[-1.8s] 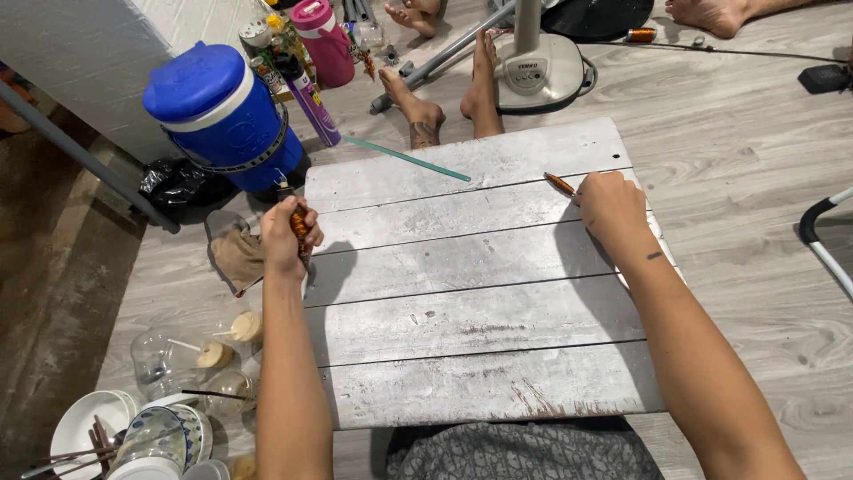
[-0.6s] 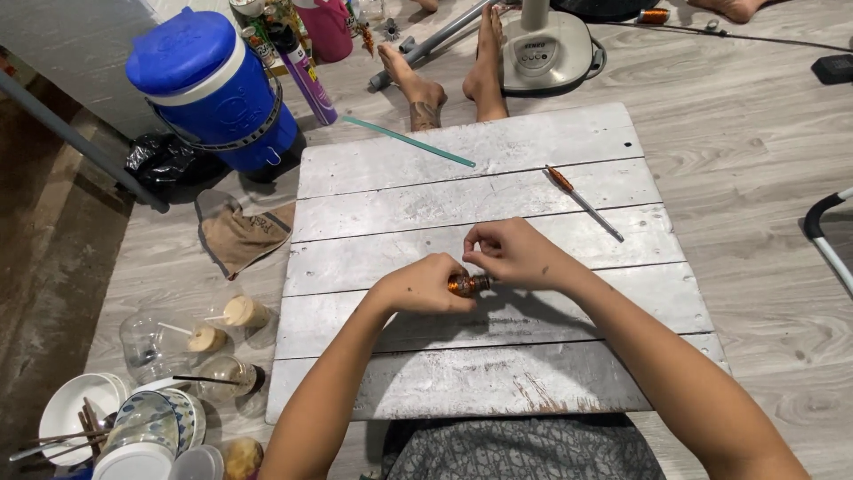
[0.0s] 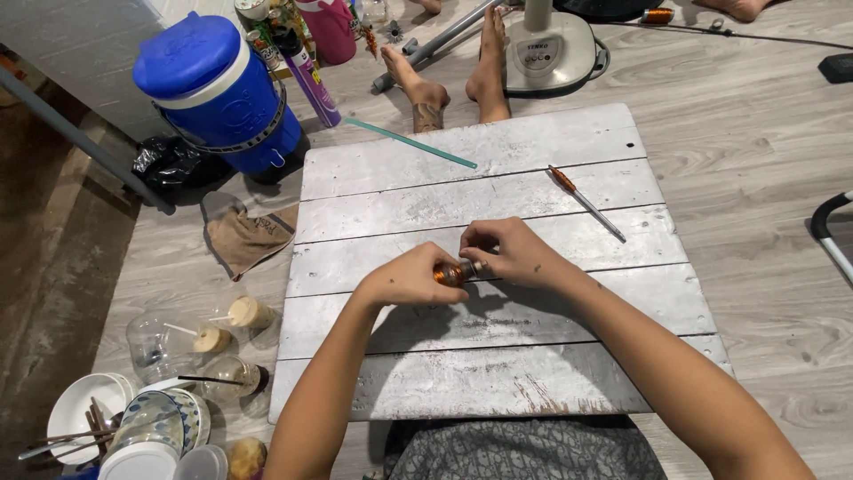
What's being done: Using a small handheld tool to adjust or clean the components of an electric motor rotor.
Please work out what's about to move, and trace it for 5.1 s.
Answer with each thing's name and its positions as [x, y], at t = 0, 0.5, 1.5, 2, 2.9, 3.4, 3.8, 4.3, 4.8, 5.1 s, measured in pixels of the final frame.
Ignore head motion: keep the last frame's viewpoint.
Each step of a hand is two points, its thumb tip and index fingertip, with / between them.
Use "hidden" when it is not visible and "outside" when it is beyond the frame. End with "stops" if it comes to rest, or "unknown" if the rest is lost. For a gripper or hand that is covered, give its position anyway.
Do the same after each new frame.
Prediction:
copper-wound motor rotor: [452, 273] [438, 252] [436, 254] [458, 276] [457, 289] [439, 253] [437, 248] [455, 275] [441, 247] [446, 245]
left hand: [462, 296]/[446, 298] [456, 268]/[432, 277] [449, 274]/[435, 282] [472, 295]/[447, 299] [465, 313]/[441, 312] [457, 271]/[444, 276] [455, 265]/[439, 279] [467, 293]/[440, 301] [460, 265]/[443, 270] [458, 256]/[447, 276]

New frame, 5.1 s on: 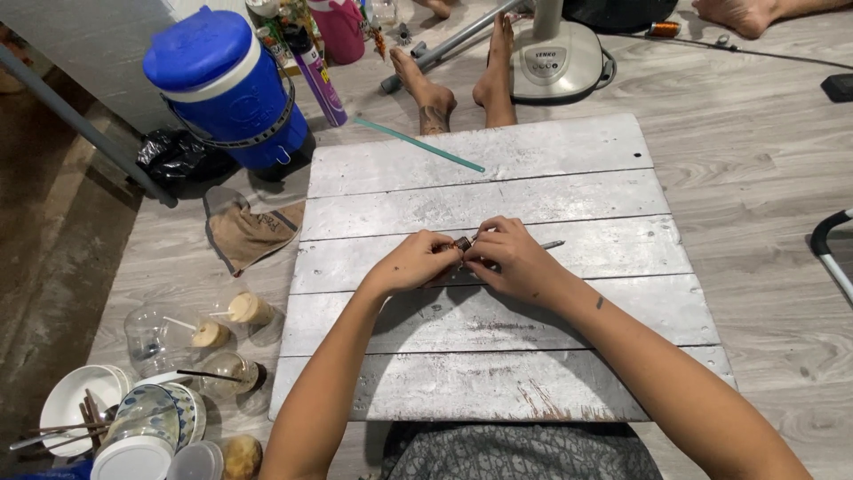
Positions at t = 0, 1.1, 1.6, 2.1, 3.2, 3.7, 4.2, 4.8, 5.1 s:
copper-wound motor rotor: [453, 248] [434, 233] [412, 202] [400, 182] [407, 205] [404, 207] [404, 212] [405, 220] [405, 224]
thin metal rod tool with orange end: [548, 245] [548, 245] [548, 245] [548, 245] [548, 245] [548, 245] [548, 245] [431, 204] [450, 213]
left hand: [465, 259]/[453, 278] [442, 222]/[446, 237] [419, 186]/[425, 200] [402, 163]/[411, 178] [411, 183]/[421, 196] [409, 185]/[419, 199] [407, 193]/[417, 205] [408, 202]/[418, 217] [408, 205]/[417, 220]

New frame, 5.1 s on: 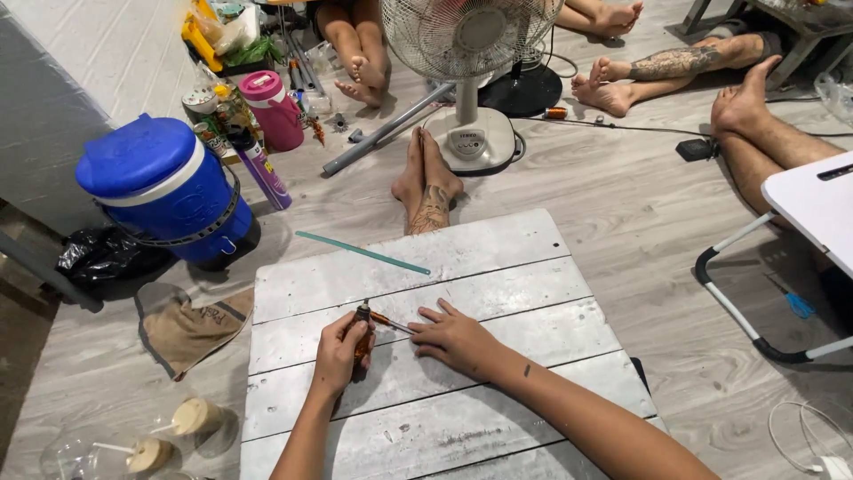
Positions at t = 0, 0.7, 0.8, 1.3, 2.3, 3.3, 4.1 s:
copper-wound motor rotor: [361, 339] [303, 339] [291, 335] [242, 343] [403, 357] [434, 391] [416, 376]
thin metal rod tool with orange end: [404, 329] [450, 303] [455, 296] [486, 278] [503, 267] stops
left hand: [363, 321]/[373, 333] [292, 312]/[308, 316] [279, 314]/[295, 318] [224, 317]/[244, 319] [407, 332]/[420, 345] [438, 396]/[433, 417] [425, 383]/[413, 379]
right hand: [418, 353]/[412, 341] [452, 305]/[448, 295] [458, 299]/[458, 292] [494, 280]/[493, 275] [436, 348]/[442, 355] [445, 346]/[414, 339] [420, 361]/[414, 361]

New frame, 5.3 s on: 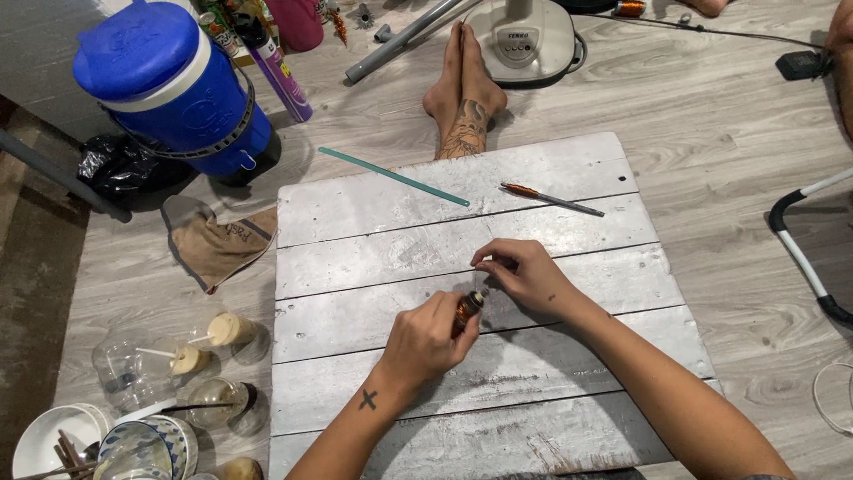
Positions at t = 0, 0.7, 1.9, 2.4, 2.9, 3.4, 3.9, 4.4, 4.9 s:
copper-wound motor rotor: [465, 311] [438, 291] [403, 268] [402, 276] [464, 342] [436, 279] [468, 324] [442, 297] [464, 327]
left hand: [476, 310]/[462, 299] [453, 293]/[442, 293] [420, 265]/[412, 268] [423, 283]/[414, 291] [467, 361]/[453, 364] [452, 295]/[435, 303] [475, 344]/[459, 349] [462, 310]/[441, 324] [475, 344]/[450, 351]
right hand: [480, 267]/[472, 266] [501, 265]/[501, 272] [476, 276]/[466, 281] [470, 295]/[463, 302] [468, 297]/[466, 294] [472, 301]/[468, 296] [476, 299]/[480, 293] [473, 308]/[473, 309] [468, 299]/[471, 296]

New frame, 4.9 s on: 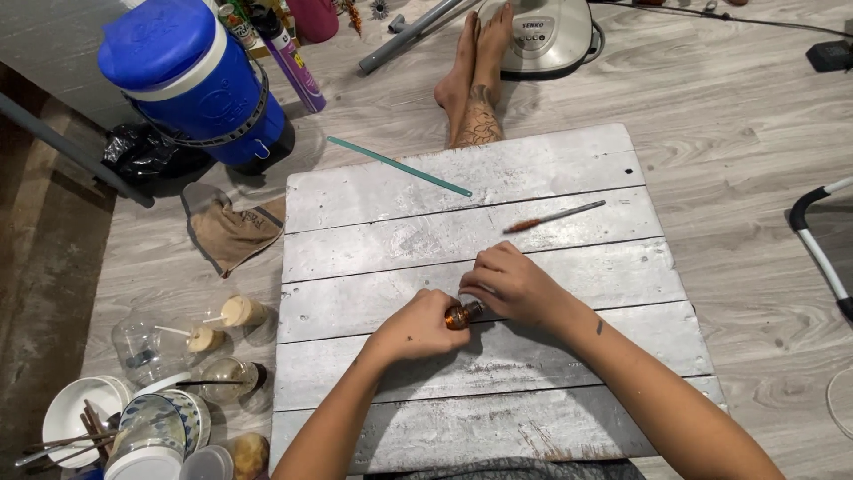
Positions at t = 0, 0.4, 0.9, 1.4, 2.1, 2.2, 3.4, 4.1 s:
copper-wound motor rotor: [460, 316] [436, 287] [430, 281] [458, 325] [437, 299] [446, 314] [407, 265] [300, 252]
thin metal rod tool with orange end: [554, 217] [554, 217] [554, 217] [554, 217] [554, 217] [554, 217] [481, 264] [534, 236]
left hand: [471, 334]/[445, 339] [450, 299]/[432, 312] [444, 294]/[430, 306] [468, 340]/[448, 344] [450, 307]/[434, 315] [458, 326]/[443, 333] [419, 269]/[419, 282] [297, 225]/[309, 233]
right hand: [463, 289]/[466, 286] [458, 303]/[467, 304] [458, 304]/[460, 302] [470, 295]/[472, 291] [462, 300]/[468, 299] [468, 296]/[471, 298] [484, 280]/[481, 268] [533, 233]/[528, 217]

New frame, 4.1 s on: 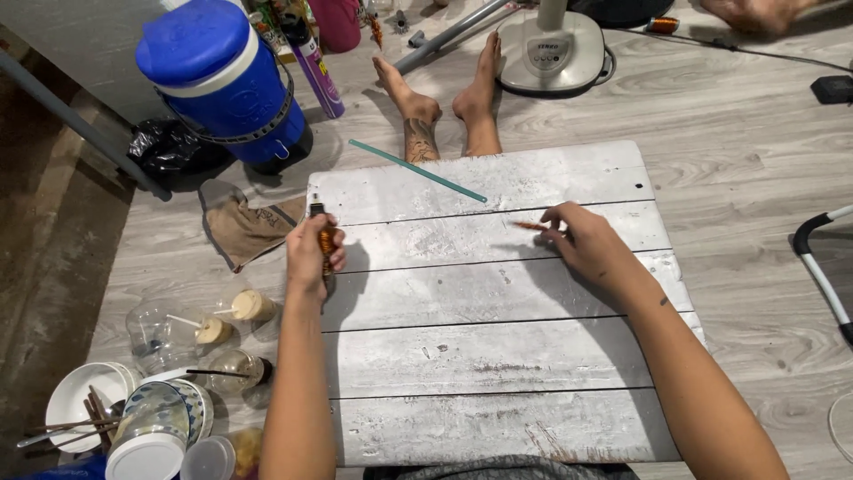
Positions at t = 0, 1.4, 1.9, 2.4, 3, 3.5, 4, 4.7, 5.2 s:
copper-wound motor rotor: [324, 240] [446, 281] [464, 309] [452, 302] [442, 285] [464, 307] [454, 302] [456, 291] [450, 284]
thin metal rod tool with orange end: [552, 231] [576, 238] stops
left hand: [323, 214]/[334, 223] [461, 299]/[454, 299] [470, 329]/[459, 330] [465, 320]/[451, 325] [456, 307]/[441, 312] [480, 322]/[461, 328] [470, 318]/[455, 323] [467, 308]/[449, 316] [464, 295]/[445, 307]
right hand: [547, 235]/[543, 219] [478, 289]/[478, 288] [472, 292]/[476, 288] [480, 295]/[477, 291] [477, 304]/[473, 302] [478, 300]/[476, 295] [483, 294]/[482, 291] [466, 304]/[467, 298] [476, 298]/[477, 298]

